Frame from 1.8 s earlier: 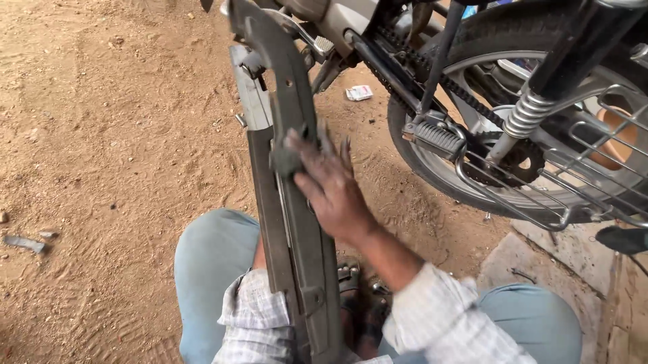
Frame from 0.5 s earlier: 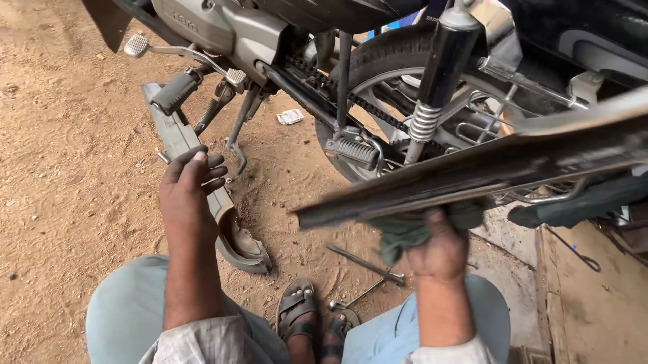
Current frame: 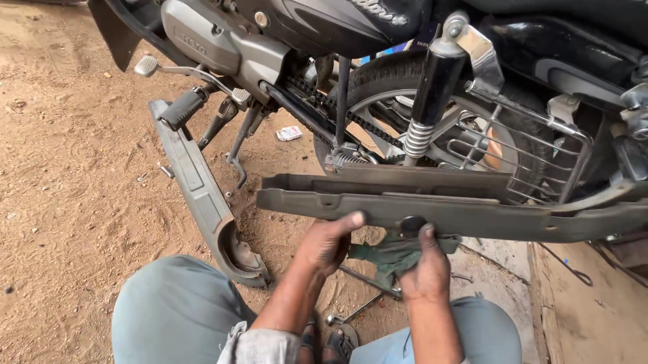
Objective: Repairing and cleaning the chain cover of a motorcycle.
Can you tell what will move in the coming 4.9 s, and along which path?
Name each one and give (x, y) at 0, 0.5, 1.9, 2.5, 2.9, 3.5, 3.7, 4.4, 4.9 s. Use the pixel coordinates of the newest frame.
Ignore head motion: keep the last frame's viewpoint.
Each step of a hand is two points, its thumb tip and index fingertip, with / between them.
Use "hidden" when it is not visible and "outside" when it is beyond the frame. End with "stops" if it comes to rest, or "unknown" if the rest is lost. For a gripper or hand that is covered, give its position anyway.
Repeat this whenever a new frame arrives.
dark grey chain cover half: (446, 207) (388, 239) (308, 205) (293, 201) (293, 203) (291, 199) (288, 186) (279, 198) (271, 197)
green rag: (395, 255) (406, 314) (357, 309) (396, 219) (370, 187) (316, 204) (304, 212) (383, 224) (429, 224)
left hand: (356, 221)/(357, 197) (295, 186)/(341, 184) (265, 188)/(304, 184) (249, 188)/(289, 188) (251, 188)/(287, 188) (253, 192)/(283, 179) (255, 191)/(285, 174) (244, 190)/(264, 174) (233, 190)/(267, 186)
right hand: (434, 230)/(424, 218) (423, 280)/(420, 266) (360, 300)/(348, 286) (407, 212)/(400, 187) (379, 209)/(380, 170) (328, 232)/(314, 210) (318, 235)/(308, 212) (424, 219)/(427, 205) (462, 232)/(473, 225)

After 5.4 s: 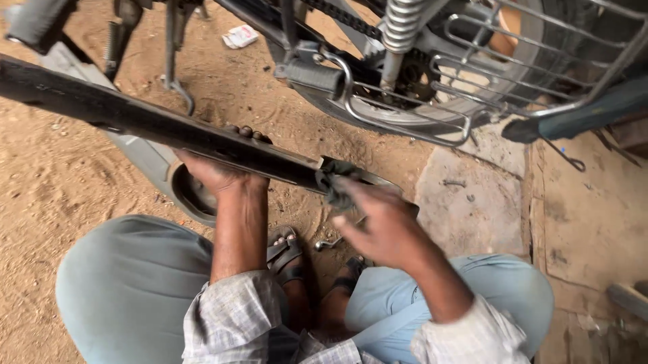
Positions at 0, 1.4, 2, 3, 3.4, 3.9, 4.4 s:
dark grey chain cover half: (218, 145) (201, 149) (185, 144) (200, 135) (182, 130) stops
green rag: (339, 184) (324, 195) (328, 182) (281, 173) (251, 158) (223, 144) (189, 124)
flat-tipped metal rod: hidden (400, 197) (403, 213) (351, 206) (328, 200) (304, 199) (267, 188)
left hand: (159, 140)/(213, 124) (135, 148)/(196, 123) (145, 154)/(203, 127) (159, 138)/(221, 124) (145, 137)/(200, 121) (146, 141)/(203, 127) (155, 137)/(207, 122)
right hand: (349, 209)/(347, 172) (413, 210)/(417, 204) (437, 239)/(440, 217) (375, 228)/(380, 209) (359, 226)/(364, 204) (345, 221)/(351, 203) (316, 213)/(330, 207)

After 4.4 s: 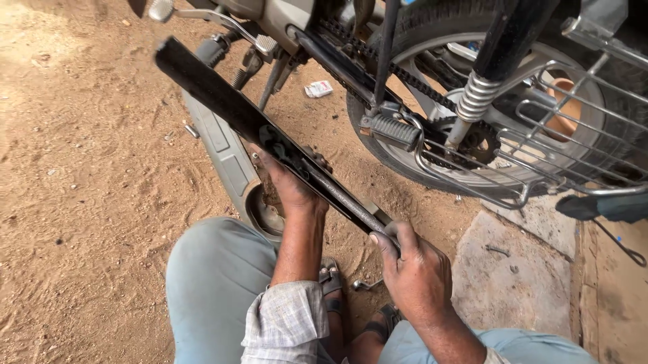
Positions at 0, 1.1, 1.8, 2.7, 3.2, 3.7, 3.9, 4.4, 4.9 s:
dark grey chain cover half: (278, 147) (297, 167) (271, 143) (264, 157) (263, 154) (241, 136) (245, 151) (257, 146) (230, 149)
green rag: (275, 145) (207, 55) hidden hidden (375, 212) (364, 201) (359, 199) (374, 207) (363, 221)
flat-tipped metal rod: (352, 205) (303, 153) (317, 175) (412, 247) (423, 247) (434, 250) (393, 238) (404, 237) (472, 248)
left hand: (255, 150)/(293, 145) (266, 151)/(300, 138) (252, 151)/(291, 141) (228, 160)/(271, 139) (247, 159)/(225, 135) (216, 147)/(233, 137) (217, 161)/(249, 130) (239, 162)/(259, 130) (212, 169)/(233, 129)
right hand: (378, 238)/(391, 234) (361, 224)/(341, 176) (371, 235)/(339, 192) (469, 298)/(421, 254) (462, 284)/(427, 243) (490, 292)/(447, 252) (432, 268)/(404, 232) (425, 266)/(406, 230) (488, 266)/(483, 251)

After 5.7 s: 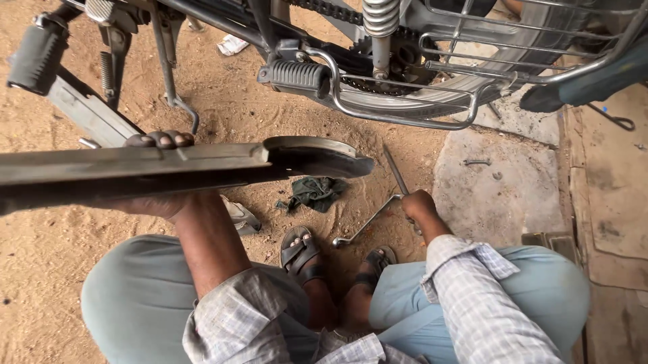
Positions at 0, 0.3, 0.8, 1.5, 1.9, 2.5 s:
dark grey chain cover half: (167, 170) (117, 98) (135, 131) (162, 152) (169, 153) (187, 138)
flat-tipped metal rod: (402, 187) (373, 183) (376, 198) (343, 189) (328, 174) (391, 187)
left hand: (83, 202)/(133, 136) (98, 133)/(115, 108) (118, 128)/(145, 135) (157, 143)/(163, 149) (163, 144)/(169, 149) (182, 136)/(182, 136)
right hand: (404, 201)/(407, 205) (368, 192)/(365, 196) (366, 199)/(360, 205) (342, 180)/(335, 188) (331, 175)/(328, 186) (380, 190)/(375, 189)

